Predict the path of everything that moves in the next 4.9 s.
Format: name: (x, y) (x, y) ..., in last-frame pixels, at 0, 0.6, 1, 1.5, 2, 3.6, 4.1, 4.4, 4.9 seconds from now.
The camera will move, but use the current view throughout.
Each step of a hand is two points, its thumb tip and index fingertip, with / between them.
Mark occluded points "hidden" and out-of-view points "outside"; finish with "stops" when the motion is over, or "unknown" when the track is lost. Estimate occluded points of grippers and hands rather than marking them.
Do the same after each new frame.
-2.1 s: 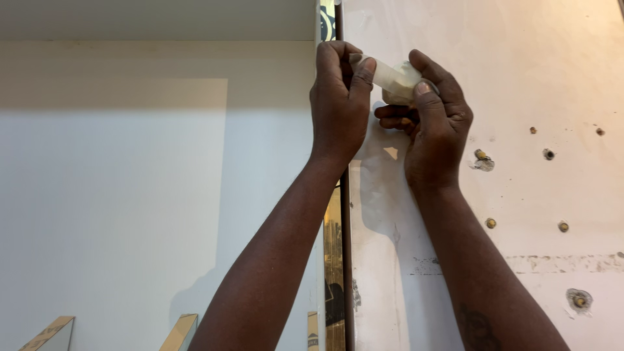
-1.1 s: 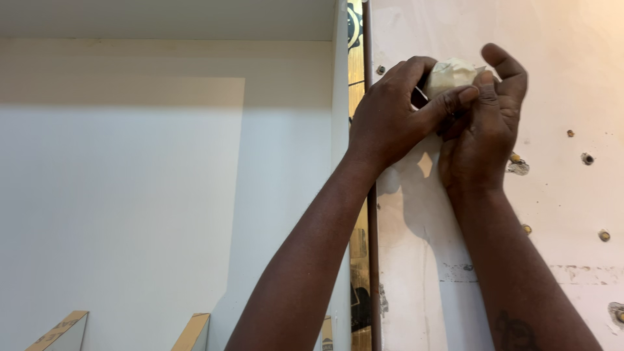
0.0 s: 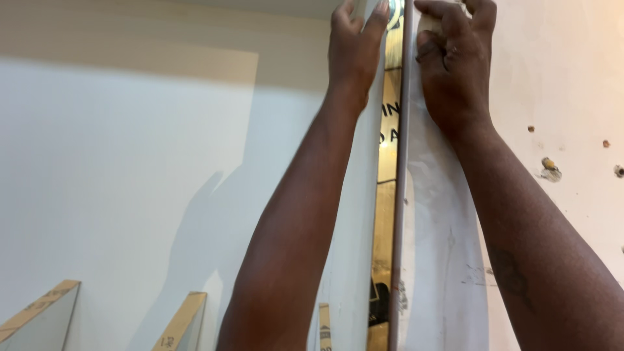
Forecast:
ball of crumpled masking tape: (435, 23) (426, 39) (430, 40) (434, 40) (446, 39) (447, 39) (458, 43) (471, 43) (472, 59)
left hand: (382, 11)/(349, 4) (396, 19)/(393, 22) (392, 17)/(390, 25) (390, 18)/(388, 30) (391, 10)/(386, 20) (388, 12)/(388, 17) (392, 14)/(389, 27) unknown
right hand: (424, 40)/(421, 10) (415, 60)/(430, 15) (422, 63)/(442, 19) (424, 56)/(450, 13) (430, 58)/(460, 22) (436, 59)/(466, 16) (445, 56)/(478, 23) (452, 47)/(486, 21) (491, 50)/(472, 47)

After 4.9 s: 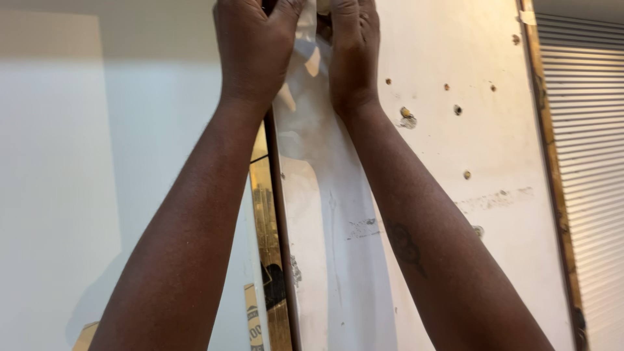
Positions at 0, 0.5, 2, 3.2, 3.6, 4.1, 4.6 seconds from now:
ball of crumpled masking tape: (323, 6) (314, 9) (295, 19) hidden (314, 18) (348, 17) (426, 18)
left hand: outside outside/(282, 10) outside/(275, 16) (317, 6)/(309, 24) (342, 27)/(307, 22) (384, 14)/(344, 9) (503, 9)/(458, 11)
right hand: outside (318, 4)/outside (280, 38)/(291, 3) (331, 16)/(309, 25) (344, 23)/(331, 12) (404, 59)/(402, 39) (540, 28)/(536, 26)

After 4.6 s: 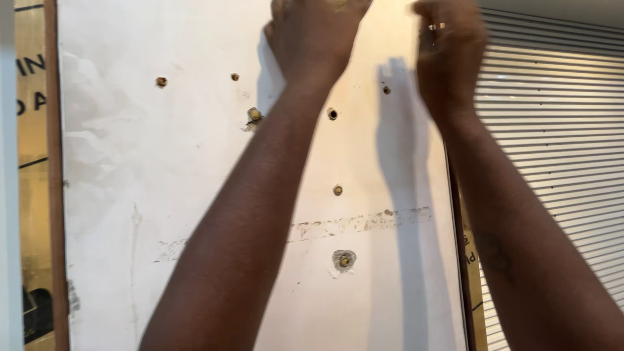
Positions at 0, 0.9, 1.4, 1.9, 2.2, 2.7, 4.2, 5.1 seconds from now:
ball of crumpled masking tape: outside (427, 8) (425, 4) (418, 20) (418, 24) (410, 40) hidden hidden
strip of masking tape: hidden hidden (479, 15) outside (439, 8) hidden hidden hidden
left hand: outside (448, 33)/outside (446, 26)/outside (418, 43)/outside (415, 44)/outside (417, 47)/(403, 9) (438, 28)/(417, 40) outside
right hand: (425, 21)/(418, 19) outside/(453, 3) (507, 13)/(500, 15) outside outside/(442, 1) (442, 33)/(436, 38) (446, 39)/(460, 29) (471, 39)/(490, 21)

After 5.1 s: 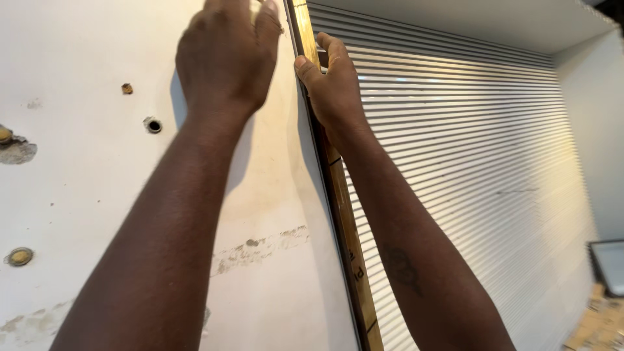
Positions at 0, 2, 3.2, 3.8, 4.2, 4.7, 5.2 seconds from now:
ball of crumpled masking tape: hidden hidden hidden hidden (275, 27) (257, 78) (233, 149)
left hand: (271, 3)/(249, 12) (319, 31)/outside (298, 15)/(288, 12) (284, 7)/(271, 15) (285, 25)/outside (270, 34)/(259, 49) (195, 146)/(215, 122)

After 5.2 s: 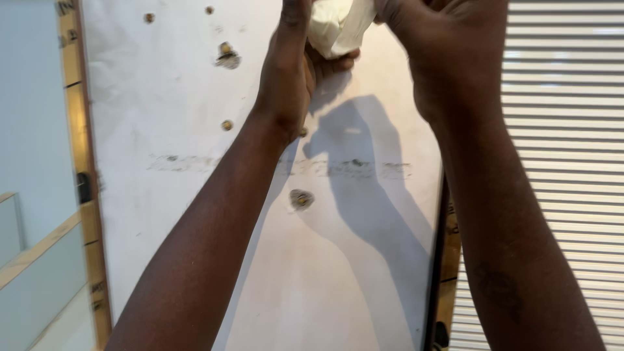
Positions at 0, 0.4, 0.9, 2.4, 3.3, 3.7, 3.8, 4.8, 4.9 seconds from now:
ball of crumpled masking tape: (336, 26) (270, 94) (224, 267) outside outside outside outside outside outside
left hand: (289, 10)/(340, 3) (283, 93)/(289, 65) (226, 297)/(227, 232) outside outside outside outside outside outside
right hand: outside (302, 67)/(290, 45) (250, 229)/(257, 204) outside outside outside outside outside outside

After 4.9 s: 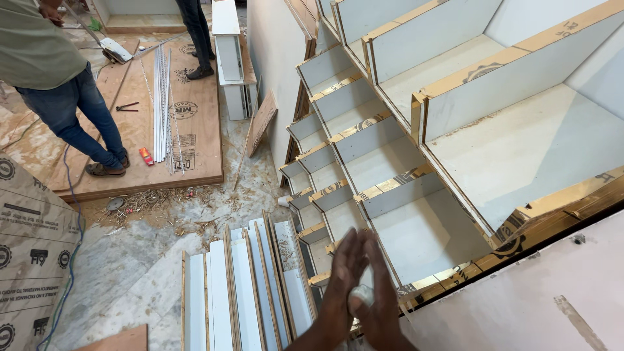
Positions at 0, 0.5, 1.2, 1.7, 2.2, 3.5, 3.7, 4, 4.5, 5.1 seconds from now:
ball of crumpled masking tape: (361, 297) (339, 286) (316, 251) (309, 228) (291, 229) (378, 84) (387, 64) (393, 62) (394, 63) (372, 38)
left hand: (340, 266)/(353, 232) (343, 273)/(354, 270) (315, 244)/(322, 234) (306, 217)/(316, 216) (294, 221)/(296, 212) (386, 95)/(377, 71) (392, 77)/(388, 51) (392, 75)/(395, 57) (395, 73)/(400, 61) (381, 44)/(374, 24)
right hand: (360, 294)/(373, 242) (339, 255)/(343, 226) (384, 137)/(407, 108) (421, 143)/(427, 127) (416, 141)/(424, 134) (413, 117)/(408, 116) (411, 122)/(404, 121) (411, 130)/(409, 126) (380, 128)/(398, 119) (370, 94)/(369, 95)

